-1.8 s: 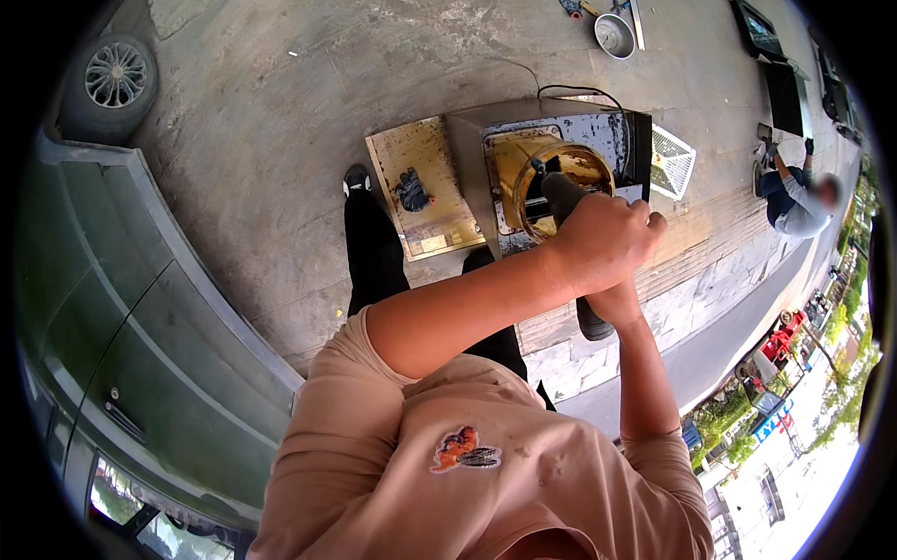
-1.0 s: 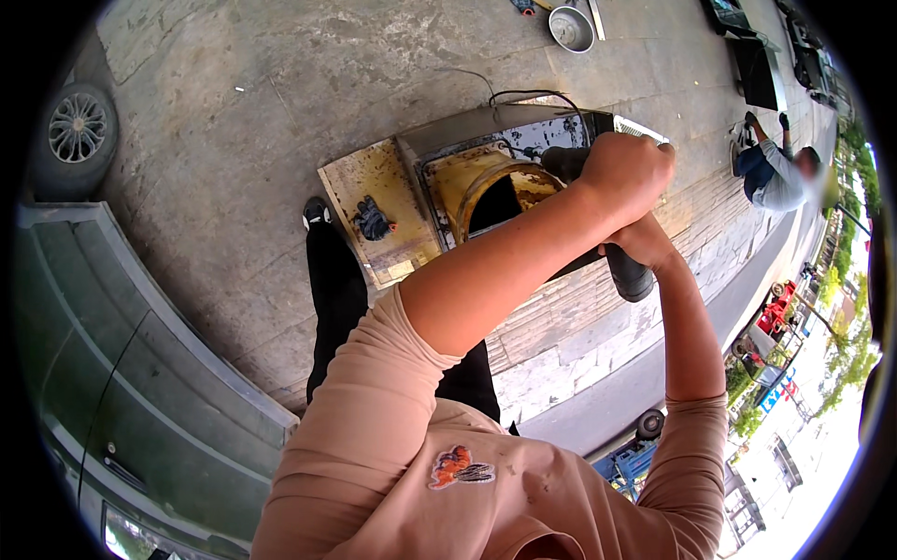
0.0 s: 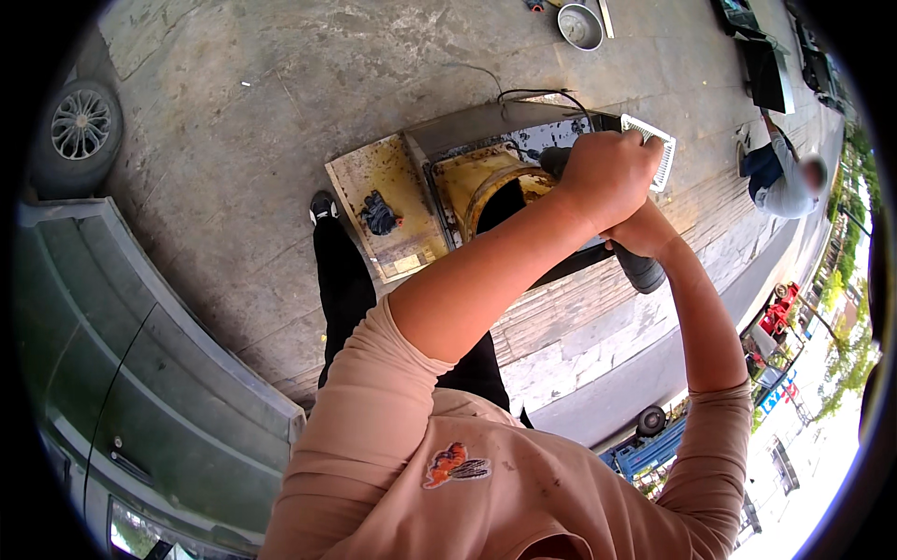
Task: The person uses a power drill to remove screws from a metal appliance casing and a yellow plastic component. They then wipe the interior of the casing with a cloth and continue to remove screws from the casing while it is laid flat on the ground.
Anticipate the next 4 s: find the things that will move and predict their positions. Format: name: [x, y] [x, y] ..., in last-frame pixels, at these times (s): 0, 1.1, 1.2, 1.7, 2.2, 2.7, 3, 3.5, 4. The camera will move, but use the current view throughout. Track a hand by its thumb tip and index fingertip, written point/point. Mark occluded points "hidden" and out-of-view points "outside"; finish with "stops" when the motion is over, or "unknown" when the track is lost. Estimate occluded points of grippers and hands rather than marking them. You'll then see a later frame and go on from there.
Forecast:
cordless power drill: [563, 168] [605, 280] [605, 279] [582, 308] [580, 307] [582, 304] [586, 297] [580, 296] [543, 347]
left hand: [645, 164]/[644, 157] [646, 344]/[661, 331] [640, 347]/[654, 335] [608, 345]/[624, 338] [601, 341]/[615, 335] [604, 336]/[619, 330] [610, 327]/[626, 321] [607, 330]/[623, 326] [570, 395]/[584, 385]
right hand: [601, 225]/[588, 209] [587, 348]/[594, 325] [583, 350]/[588, 330] [559, 350]/[561, 349] [555, 347]/[559, 330] [557, 345]/[562, 331] [561, 342]/[568, 332] [556, 347]/[561, 336] [541, 374]/[557, 348]

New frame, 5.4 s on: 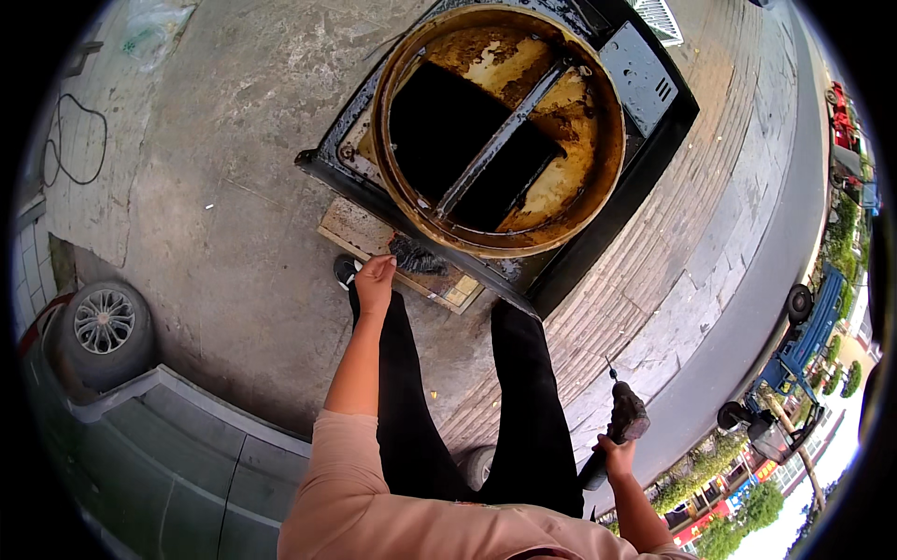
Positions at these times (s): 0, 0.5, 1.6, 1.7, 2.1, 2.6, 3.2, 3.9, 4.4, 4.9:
cordless power drill: [626, 417] [642, 413] [641, 435] [644, 428] [644, 423] [597, 496] [496, 524] [99, 294] outside outside
greasy yellow plastic duct outlet: [496, 132] [496, 132] [496, 132] [502, 133] [504, 134] [507, 131] [300, 2] hidden hidden hidden
gray knit glove with orange cuff: [415, 256] [387, 153] [371, 160] [378, 164] [377, 171] [396, 172] [184, 114] hidden hidden hidden
left hand: [396, 259]/[396, 256] [372, 159]/[341, 146] [383, 141]/[376, 132] [387, 143]/[382, 134] [392, 150]/[387, 134] [414, 157]/[413, 140] [189, 84]/[212, 66] unknown
right hand: [601, 439]/[610, 429] [617, 431]/[621, 426] [621, 448]/[625, 439] [623, 445]/[629, 433] [620, 444]/[630, 426] [565, 508]/[582, 495] [465, 534]/[481, 525] [71, 341]/[89, 315] outside outside

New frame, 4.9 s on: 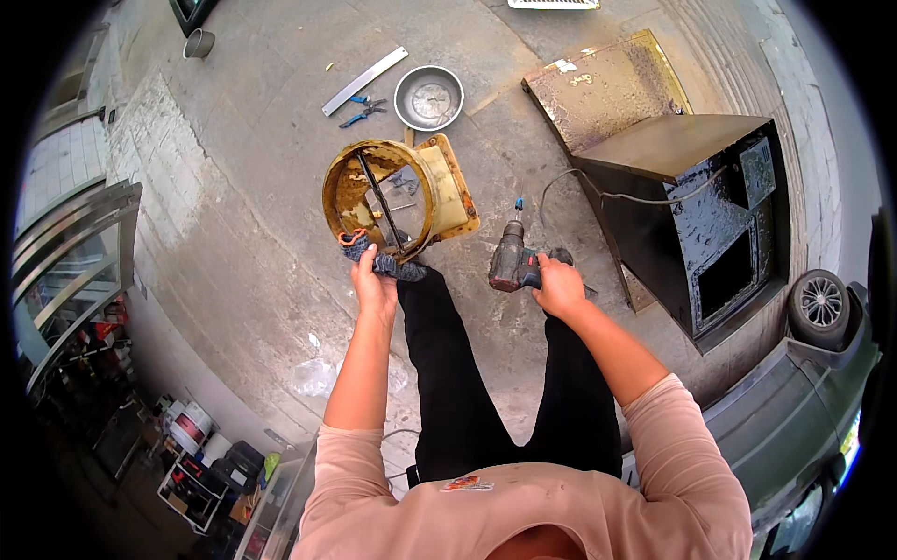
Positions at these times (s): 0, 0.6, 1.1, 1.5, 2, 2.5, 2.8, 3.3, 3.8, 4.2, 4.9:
cordless power drill: [514, 263] [472, 239] [481, 236] stops
greasy yellow plastic duct outlet: [397, 197] [427, 132] [460, 108] [494, 113] [494, 94] [496, 121] [492, 110] [472, 83] [470, 82] [468, 78] [463, 93]
gray knit glove with orange cuff: [378, 259] [406, 171] [440, 135] [472, 137] [510, 135] [520, 158] [516, 146] [496, 103] [497, 103] [491, 109] [488, 119]
putty knife with wooden handle: [413, 150] [413, 150] [413, 150] [413, 150] [413, 150] [411, 158] [406, 160] [412, 115] [408, 111] [408, 109] [374, 141]
left hand: [374, 248]/[374, 239] [404, 159]/[407, 155] [444, 131]/[441, 126] [478, 139]/[471, 135] [474, 170]/[475, 159] [408, 149]/[416, 144] [392, 156]/[396, 148] [407, 127]/[407, 115] [408, 125]/[406, 112] [408, 125]/[405, 111] [423, 124]/[426, 117]
right hand: [539, 293]/[545, 259] [485, 263]/[492, 240] [464, 205]/[462, 197] [476, 144]/[468, 146] [516, 127]/[508, 124] [528, 146]/[520, 145] [523, 134]/[514, 133] [503, 94]/[499, 96] [499, 92]/[496, 98] [493, 96]/[491, 99] [490, 108]/[490, 109]

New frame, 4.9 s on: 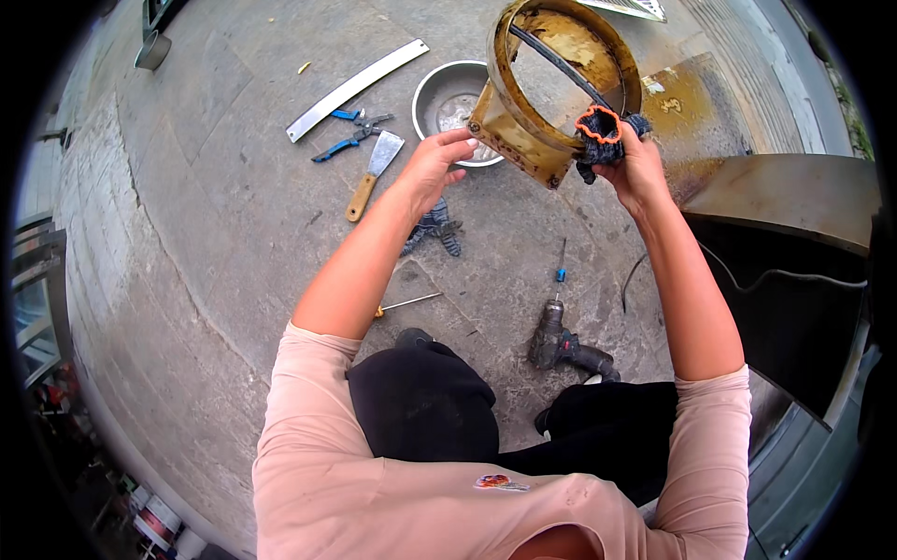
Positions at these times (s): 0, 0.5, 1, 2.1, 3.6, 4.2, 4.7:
greasy yellow plastic duct outlet: [556, 88] [563, 89] [573, 90] [586, 72] [613, 178] [591, 193] [585, 193]
gray knit glove with orange cuff: [601, 140] [606, 147] [613, 148] [616, 123] [671, 248] [650, 251] [643, 253]
left hand: [474, 143]/[474, 134] [477, 138]/[481, 126] [484, 140]/[473, 114] [529, 175]/[523, 151] [464, 113]/[465, 104] [512, 139]/[503, 112] [512, 141]/[499, 109]
right hand: [613, 118]/[601, 124] [621, 122]/[603, 130] [626, 126]/[611, 127] [634, 115]/[614, 114] [668, 213]/[666, 207] [647, 225]/[648, 200] [639, 227]/[640, 204]

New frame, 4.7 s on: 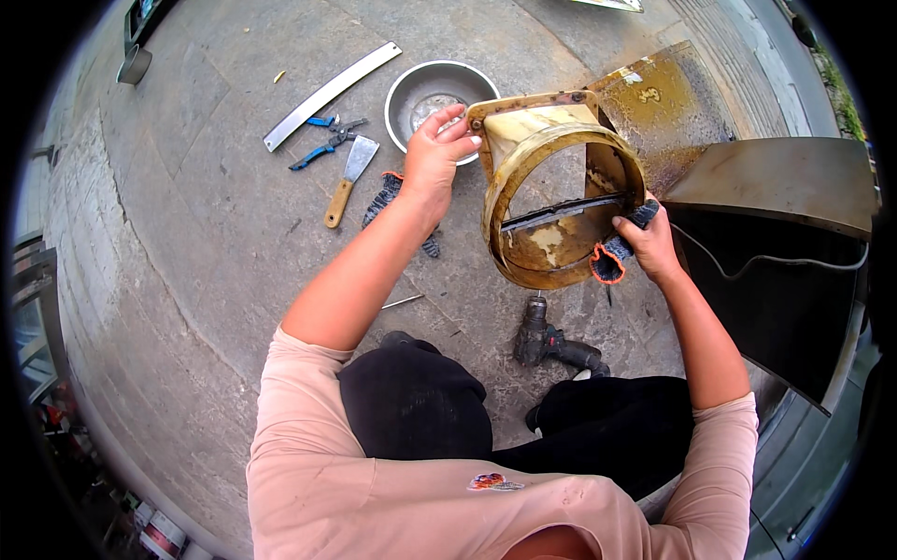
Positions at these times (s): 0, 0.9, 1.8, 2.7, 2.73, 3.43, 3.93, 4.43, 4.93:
greasy yellow plastic duct outlet: [558, 188] [551, 191] [543, 209] [534, 213] [535, 213] [542, 217] [540, 235] [540, 240] [543, 246]
gray knit glove with orange cuff: [621, 245] [612, 248] [622, 220] [614, 218] [615, 219] [618, 225] [590, 222] [581, 226] [583, 227]
left hand: [479, 139]/[466, 108] [470, 143]/[472, 123] [442, 108]/[439, 95] [495, 150]/[500, 128] [495, 149]/[501, 125] [437, 110]/[455, 89] [515, 173]/[532, 145] [507, 186]/[518, 171] [518, 184]/[534, 180]
right hand: [615, 219]/[616, 195] [609, 220]/[612, 202] [613, 243]/[618, 211] [604, 245]/[610, 213] [604, 244]/[611, 213] [610, 245]/[612, 215] [595, 264]/[594, 231] [594, 271]/[589, 242] [593, 272]/[586, 240]

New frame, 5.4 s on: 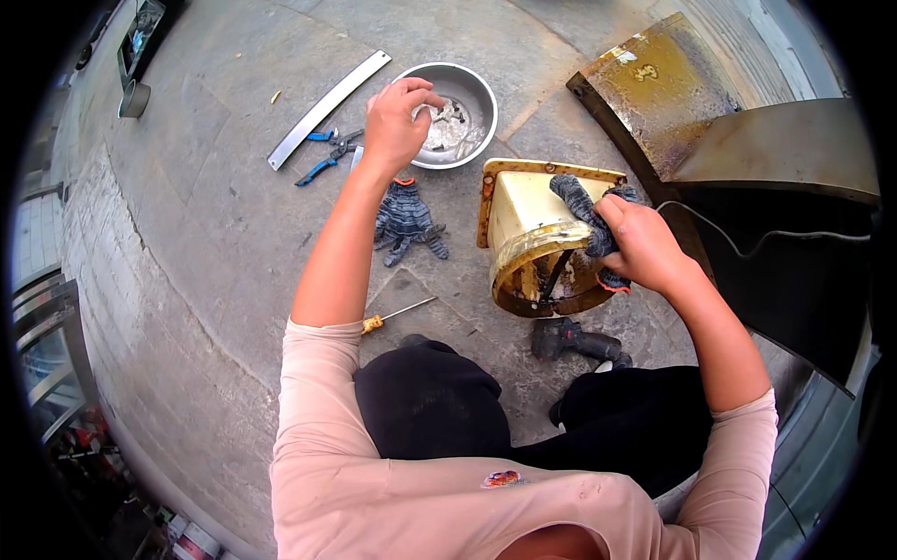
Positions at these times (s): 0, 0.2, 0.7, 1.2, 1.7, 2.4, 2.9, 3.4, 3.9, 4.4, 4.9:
cordless power drill: [561, 339] [561, 339] [561, 339] [561, 339] [561, 339] [552, 329] [559, 326] [713, 305] [688, 284] [617, 393] [800, 505]
greasy yellow plastic duct outlet: [544, 238] [543, 227] [323, 238] [255, 270] stops
gray knit glove with orange cuff: [591, 221] [597, 215] [364, 230] [253, 261] [269, 275] [176, 257] [453, 242] [514, 227] stops
left hand: [425, 111]/[438, 101] [411, 105]/[410, 87] [171, 248]/[158, 232] [227, 222]/[208, 207] [252, 288]/[252, 281] [153, 268]/[143, 264] [450, 240]/[426, 228] [546, 257]/[562, 208] [538, 372]/[533, 359] [541, 439]/[539, 428] [817, 472]/[806, 451]
right hand: [608, 253]/[601, 216] [608, 240]/[606, 202] [384, 216]/[405, 197] [351, 271]/[352, 270] [594, 264]/[595, 258] [572, 344]/[569, 329] [582, 348]/[578, 318] [700, 390]/[691, 304] [677, 367]/[661, 325] [620, 447]/[611, 425] unknown

